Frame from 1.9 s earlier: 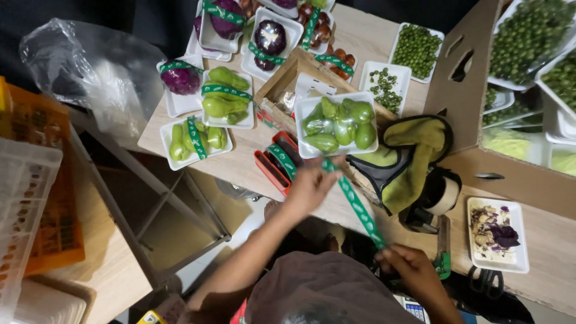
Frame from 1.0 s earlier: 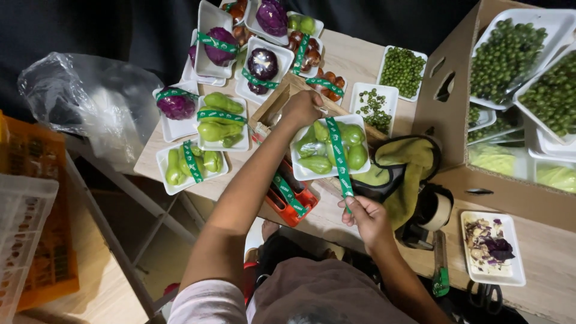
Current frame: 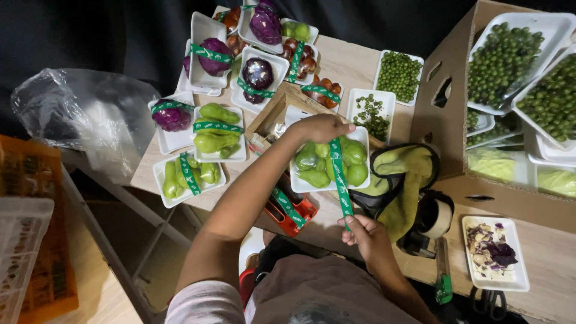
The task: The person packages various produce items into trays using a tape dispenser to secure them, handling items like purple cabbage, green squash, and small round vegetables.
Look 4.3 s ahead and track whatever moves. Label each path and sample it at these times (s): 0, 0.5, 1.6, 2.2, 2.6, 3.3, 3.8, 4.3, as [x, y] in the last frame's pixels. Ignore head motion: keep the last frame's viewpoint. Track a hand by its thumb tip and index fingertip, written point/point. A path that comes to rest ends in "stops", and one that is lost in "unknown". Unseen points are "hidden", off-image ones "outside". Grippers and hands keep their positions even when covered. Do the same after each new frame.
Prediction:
white tray of green squash: [330, 159] [336, 141] [202, 160] [175, 161] stops
green printed tape strip: [340, 178] [335, 148] [202, 157] [162, 158] stops
white tray of purple cabbage pieces: [264, 25] [264, 25] [264, 25] [264, 25] [264, 25] [264, 25] [269, 24] [314, 10]
left hand: [357, 125]/[344, 133] [352, 95]/[346, 113] [168, 152]/[189, 154] [147, 173]/[165, 172] [152, 182]/[164, 192] [145, 137]/[146, 140] [250, 33]/[250, 38] [287, 30]/[293, 29]
right hand: [348, 218]/[338, 223] [346, 183]/[342, 194] [309, 167]/[306, 179] [291, 168]/[290, 184] [299, 125]/[298, 141] [297, 23]/[302, 28] [279, 27]/[286, 24] outside

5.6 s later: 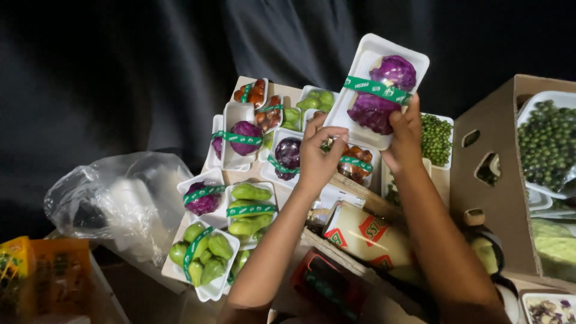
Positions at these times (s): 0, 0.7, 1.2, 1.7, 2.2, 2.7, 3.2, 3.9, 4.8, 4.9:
white tray of purple cabbage pieces: [378, 92] [353, 203] [357, 226] [357, 231] stops
left hand: [343, 135]/[343, 127] [318, 184]/[318, 182] [318, 224]/[322, 224] [324, 237]/[316, 226] outside outside outside outside [516, 307]/[509, 297] [521, 319]/[513, 300]
right hand: [394, 113]/[406, 84] [370, 198]/[364, 179] [388, 218]/[384, 203] [533, 318]/[526, 315] outside/[493, 323] outside outside outside outside outside

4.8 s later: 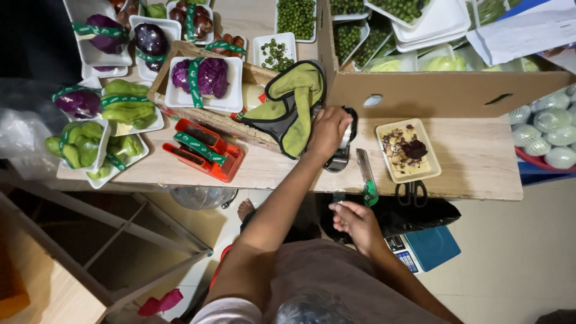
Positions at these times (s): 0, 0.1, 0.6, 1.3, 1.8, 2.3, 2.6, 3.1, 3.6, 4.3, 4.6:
clear tape strip: [338, 192] [338, 188] [338, 184] [336, 179] [340, 181] [329, 183] [321, 185] [306, 187] [239, 117] [242, 104] [249, 97]
left hand: [351, 121]/[349, 117] [354, 128]/[350, 118] [359, 118]/[352, 113] [348, 156]/[337, 162] [346, 167]/[347, 177] [344, 167]/[345, 178] [340, 179]/[338, 185] [307, 178]/[306, 165] [232, 99]/[234, 96] [230, 80]/[235, 81] [235, 77]/[239, 75]
right hand: [336, 208]/[332, 205] [335, 202]/[331, 200] [335, 196]/[332, 195] [333, 187]/[330, 190] [338, 187]/[332, 186] [342, 189]/[337, 185] [342, 189]/[337, 187] [314, 194]/[311, 192] [254, 129]/[251, 129] [255, 116]/[253, 116] [259, 116]/[257, 112]

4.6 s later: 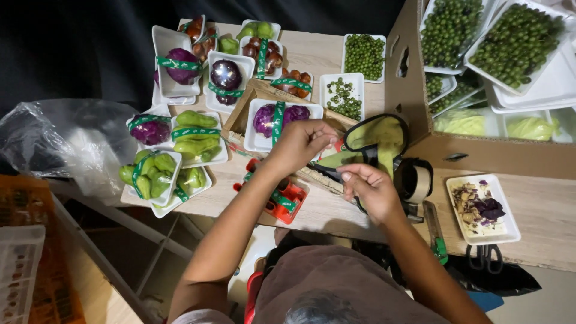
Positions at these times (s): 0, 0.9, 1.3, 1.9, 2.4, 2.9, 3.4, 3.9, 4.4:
clear tape strip: [340, 157] [319, 145] [321, 146] [319, 147] [318, 148] [318, 148] [318, 150] hidden hidden
left hand: [333, 138]/[337, 136] [326, 131]/[323, 131] [325, 132]/[324, 134] [322, 132]/[325, 126] [320, 136]/[324, 127] [323, 136]/[323, 131] [321, 137]/[323, 132] [309, 96]/[299, 90] [299, 92]/[285, 97]
right hand: [345, 174]/[341, 168] [317, 164]/[318, 166] [317, 162]/[319, 164] [315, 163]/[317, 166] [314, 163]/[316, 166] [314, 164]/[316, 167] [314, 164]/[315, 168] [311, 168]/[313, 171] [310, 171]/[309, 172]

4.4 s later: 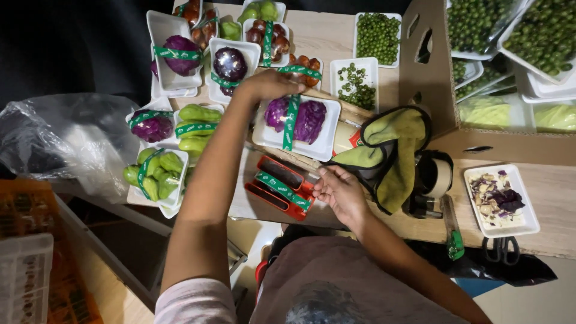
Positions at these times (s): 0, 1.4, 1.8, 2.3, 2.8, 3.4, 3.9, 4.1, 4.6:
white tray of purple cabbage pieces: [296, 123] [298, 121] [323, 166] [325, 135] [333, 133] [333, 130] [336, 133] [340, 134] [353, 142]
left hand: [309, 86]/[292, 90] [287, 77]/[294, 84] [329, 113]/[335, 120] [295, 92]/[300, 96] [299, 91]/[302, 98] [295, 93]/[301, 99] [299, 100]/[303, 108] [296, 100]/[300, 109] [300, 99]/[302, 118]
right hand: [321, 170]/[319, 171] [340, 158]/[335, 162] [345, 182]/[357, 173] [386, 147]/[374, 145] [375, 151]/[377, 135] [390, 158]/[380, 132] [377, 159]/[382, 137] [383, 160]/[388, 137] [403, 162]/[402, 141]

